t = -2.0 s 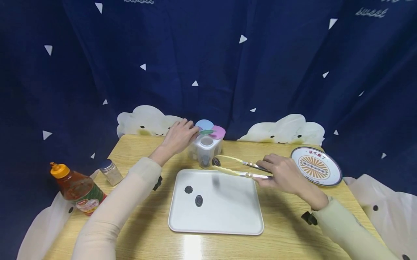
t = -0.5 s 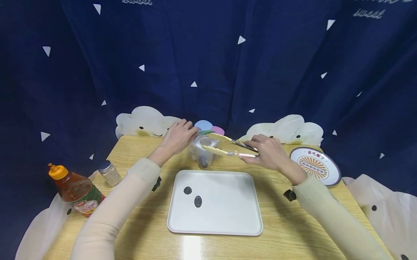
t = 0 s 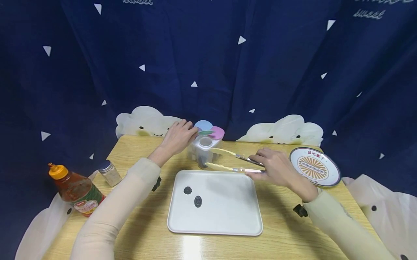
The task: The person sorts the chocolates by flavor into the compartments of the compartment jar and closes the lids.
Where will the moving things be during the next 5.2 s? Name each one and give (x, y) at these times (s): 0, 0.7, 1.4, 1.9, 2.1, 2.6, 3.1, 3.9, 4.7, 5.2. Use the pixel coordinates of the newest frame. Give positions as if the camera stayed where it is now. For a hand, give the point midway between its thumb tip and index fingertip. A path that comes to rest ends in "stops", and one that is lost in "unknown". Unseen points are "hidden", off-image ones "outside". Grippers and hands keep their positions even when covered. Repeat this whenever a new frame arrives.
yellow-tipped metal tongs: (237, 163) (231, 196) (225, 201) (225, 201) (226, 201) (236, 180) (237, 155) (233, 147) (236, 163) (227, 185)
dark oval chocolate: (197, 201) (197, 201) (197, 201) (198, 200) (198, 199) (205, 173) (208, 147) (207, 139) hidden hidden
right hand: (250, 167) (242, 197) (236, 202) (236, 203) (237, 202) (245, 182) (248, 159) (244, 151) (246, 166) (238, 186)

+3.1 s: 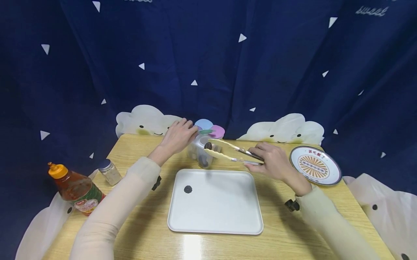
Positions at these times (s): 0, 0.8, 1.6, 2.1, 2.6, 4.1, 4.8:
yellow-tipped metal tongs: (238, 154) (233, 146) (237, 162) (228, 184) (219, 190) (224, 188) (234, 165)
dark round chocolate: (188, 189) (188, 189) (188, 189) (188, 189) (188, 189) (197, 186) (204, 159)
right hand: (248, 159) (244, 150) (247, 165) (238, 186) (229, 191) (235, 189) (246, 168)

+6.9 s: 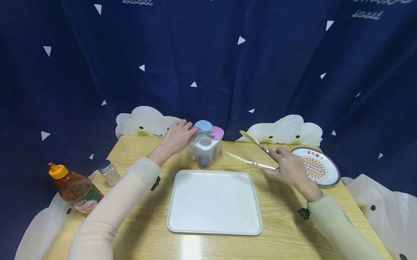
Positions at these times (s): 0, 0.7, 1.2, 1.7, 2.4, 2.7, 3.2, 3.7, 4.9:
yellow-tipped metal tongs: (256, 155) (261, 158) (260, 160) (260, 164) stops
right hand: (265, 160) (270, 163) (269, 166) (270, 173) (268, 166) (259, 157) (235, 145) (221, 135) (213, 140)

